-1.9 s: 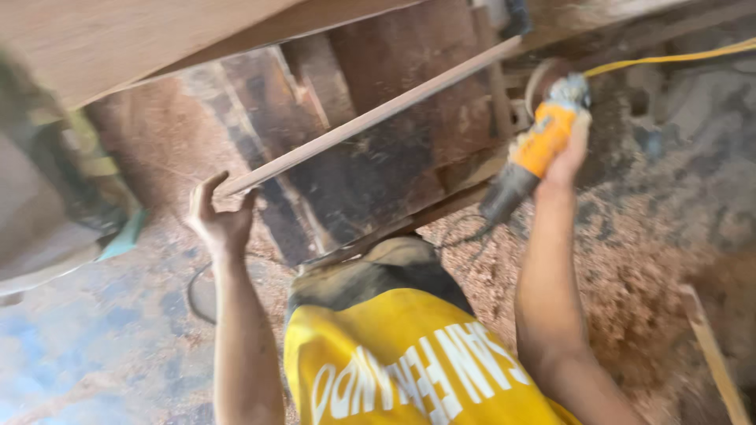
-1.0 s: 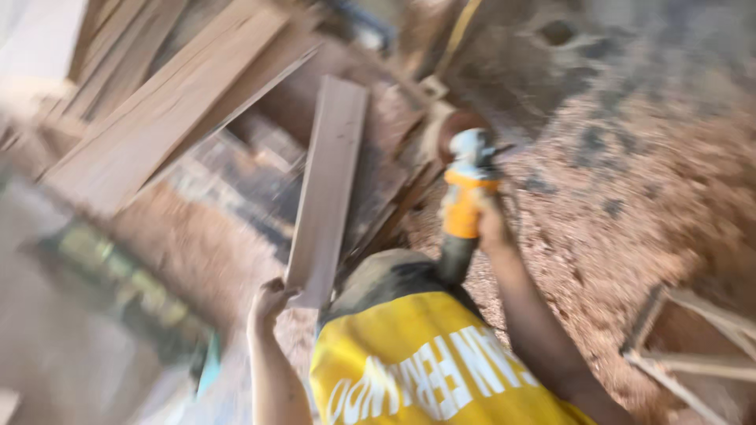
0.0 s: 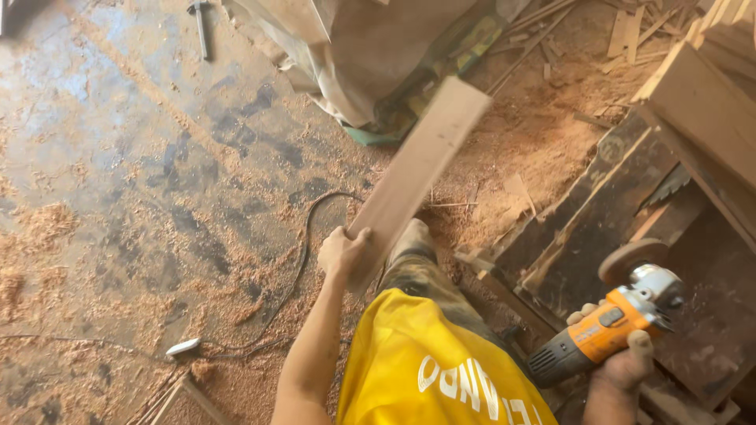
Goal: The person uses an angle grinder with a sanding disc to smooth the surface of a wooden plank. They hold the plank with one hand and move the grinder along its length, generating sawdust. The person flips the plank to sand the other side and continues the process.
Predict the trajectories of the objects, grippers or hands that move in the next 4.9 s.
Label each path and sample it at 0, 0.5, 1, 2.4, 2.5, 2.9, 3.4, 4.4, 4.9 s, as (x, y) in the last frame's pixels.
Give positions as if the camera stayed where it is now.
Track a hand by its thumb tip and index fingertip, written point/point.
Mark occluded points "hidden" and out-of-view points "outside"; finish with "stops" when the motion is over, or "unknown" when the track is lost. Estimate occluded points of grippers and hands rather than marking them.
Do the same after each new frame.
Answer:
orange angle grinder: (608, 327) (584, 308) (578, 292) (698, 397) (710, 410) outside outside outside (643, 326)
light wooden plank with small holes: (416, 177) (357, 69) outside (634, 30) stops
light wooden plank: hidden hidden hidden (732, 189) (714, 264) (633, 302) (625, 259) (645, 300) (641, 284)
left hand: (369, 230)/(348, 237) (347, 143)/(328, 157) outside (608, 185)/(641, 157) (593, 239)/(631, 221) (542, 253)/(542, 252) (567, 230)/(574, 196) (557, 223)/(561, 197) (575, 258)/(601, 238)
right hand: (643, 336)/(609, 307) (587, 299)/(576, 278) (569, 299)/(578, 268) (675, 388)/(704, 375) (683, 403)/(716, 390) outside outside (717, 412)/(744, 408) (626, 323)/(657, 325)

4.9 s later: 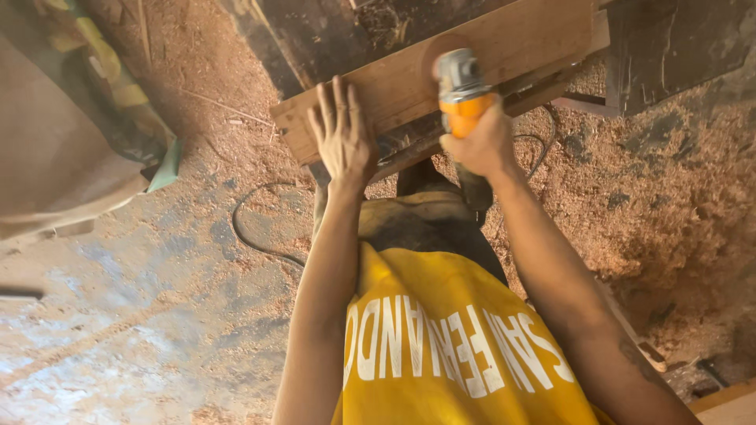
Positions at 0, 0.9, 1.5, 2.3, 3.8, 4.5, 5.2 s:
orange angle grinder: (465, 116) (603, 55) (501, 85) (503, 107) (510, 101) (557, 71) (538, 99)
light wooden plank: (431, 73) (446, 68) (447, 68) (451, 63) (459, 48) (458, 49) (446, 59)
left hand: (362, 126)/(351, 87) (374, 122)/(353, 88) (375, 115)/(353, 85) (367, 106)/(353, 76) (368, 95)/(352, 62) stops
right hand: (449, 133)/(478, 96) (573, 62)/(586, 45) (488, 105)/(521, 73) (492, 128)/(522, 100) (497, 124)/(531, 98) (539, 89)/(586, 62) (527, 115)/(566, 88)

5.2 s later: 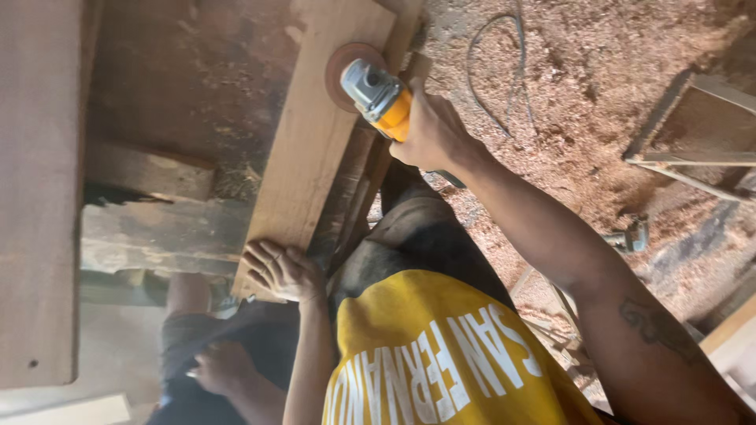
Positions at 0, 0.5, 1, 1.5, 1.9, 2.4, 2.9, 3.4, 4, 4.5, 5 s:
orange angle grinder: (393, 116) (392, 90) (375, 61) (304, 193) (342, 117) (331, 148) (322, 241) (387, 128) (335, 206) (348, 177) (422, 89)
light wooden plank: (311, 148) (306, 134) (301, 142) (289, 152) (299, 156) (302, 163) (311, 140) (304, 160) (279, 164) (277, 153) (275, 146)
left hand: (285, 245)/(257, 237) (287, 246)/(258, 239) (287, 250)/(262, 242) (260, 276)/(230, 277) (261, 278)/(238, 275) (266, 278)/(245, 272) (253, 279)/(237, 273) (241, 288)/(246, 287) (226, 278)/(234, 277) (221, 280)/(232, 281) (211, 293)/(210, 302)
right hand: (397, 138)/(408, 79) (396, 124)/(420, 58) (374, 88)/(382, 20) (317, 213)/(306, 168) (346, 140)/(331, 86) (337, 175)/(333, 126) (340, 254)/(324, 220) (386, 152)/(384, 91) (347, 228)/(344, 187) (361, 204)/(366, 151) (392, 69)/(400, 56)

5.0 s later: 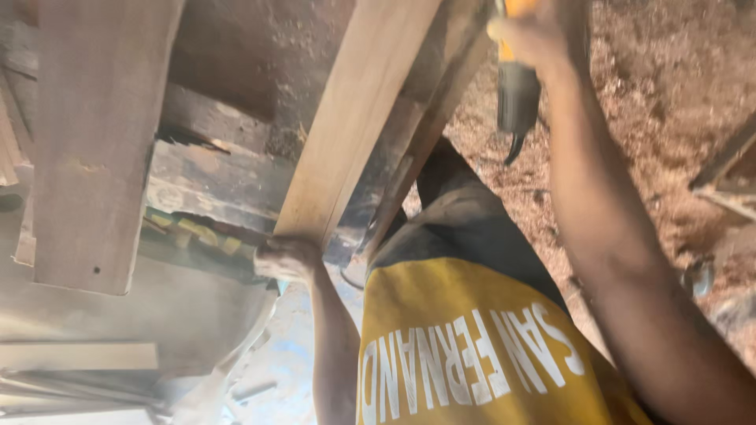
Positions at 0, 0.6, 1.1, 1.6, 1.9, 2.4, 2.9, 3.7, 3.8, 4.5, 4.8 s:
orange angle grinder: (516, 53) (498, 104) (483, 93) (460, 105) (454, 93) (421, 124) (398, 122) (394, 125) (381, 148) (449, 2) (373, 92)
light wooden plank: (352, 106) (317, 182) (243, 251) (341, 162) (343, 154) (326, 134) (315, 119) (320, 110) (318, 110) (331, 100) (320, 102)
left hand: (269, 236)/(264, 246) (356, 183)/(286, 148) (215, 233)/(185, 275) (319, 220)/(350, 213) (339, 221)/(351, 216) (300, 196)/(268, 191) (289, 196)/(260, 190) stops
right hand: (492, 29)/(500, 20) (478, 119)/(478, 92) (467, 103)/(465, 74) (441, 120)/(435, 87) (438, 117)/(433, 90) (415, 151)/(418, 106) (401, 146)/(406, 99) (396, 148)/(408, 97) (387, 173)/(394, 129) (438, 31)/outside (383, 120)/(392, 64)

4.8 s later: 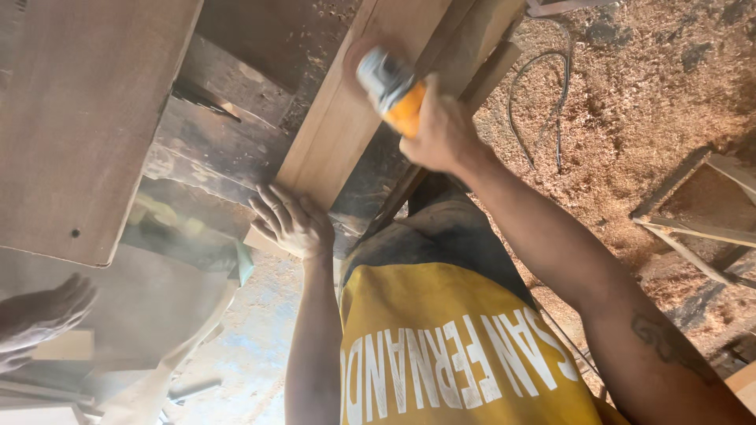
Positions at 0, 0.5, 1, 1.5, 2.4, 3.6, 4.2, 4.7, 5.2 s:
orange angle grinder: (405, 109) (478, 30) (386, 107) (469, 18) (460, 17) (390, 136) (422, 84) (372, 183) (355, 232)
light wooden plank: (346, 106) (353, 106) (348, 101) (352, 99) (360, 104) (346, 115) (342, 117) (345, 123) (362, 118)
left hand: (298, 196)/(270, 185) (300, 199)/(272, 186) (300, 197)/(272, 184) (301, 199)/(274, 186) (304, 200)/(276, 188) (297, 206)/(269, 194) (298, 209)/(274, 195) (258, 238)/(247, 231) (239, 218)/(269, 211)
right hand: (410, 138)/(429, 85) (466, 43)/(489, 1) (399, 133)/(409, 73) (455, 21)/outside (444, 32)/outside (403, 160)/(413, 107) (416, 103)/(448, 40) (375, 202)/(382, 163) (371, 249)/(364, 216)

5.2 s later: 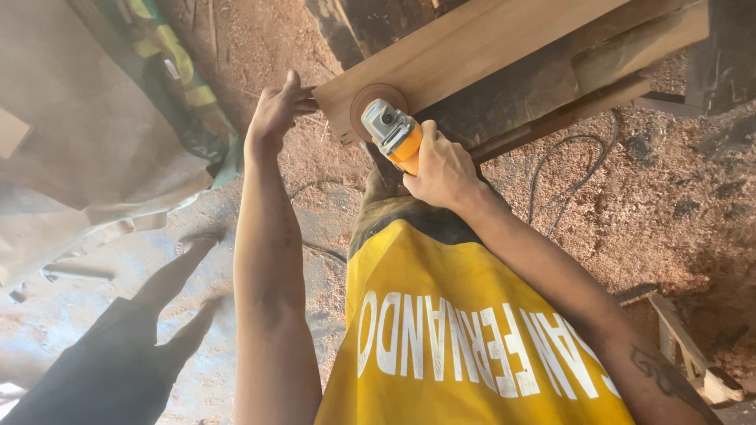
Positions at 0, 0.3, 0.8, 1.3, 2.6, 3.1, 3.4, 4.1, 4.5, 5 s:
orange angle grinder: (405, 149) (381, 161) (503, 102) (647, 103) (623, 112) (652, 94) (662, 98) (593, 99) (595, 104) (610, 94)
light wooden plank: (467, 50) (467, 50) (453, 55) (433, 69) (390, 102) (416, 80) (420, 82) (408, 80) stops
left hand: (291, 72)/(314, 91) (287, 68)/(310, 93) (305, 109)/(296, 103) (284, 126)/(279, 126) (297, 181)/(279, 171) (312, 152)/(292, 148) (313, 151)/(296, 147) (300, 156)/(283, 146) (299, 155)/(286, 149) (301, 156)/(285, 152)
right hand: (410, 174)/(424, 137) (394, 183)/(403, 145) (488, 123)/(532, 82) (628, 88)/(677, 76) (722, 85)/(639, 74) (754, 61)/(675, 44) (691, 60)/(665, 48) (576, 77)/(567, 86) (582, 78)/(568, 76) (599, 65)/(585, 70)

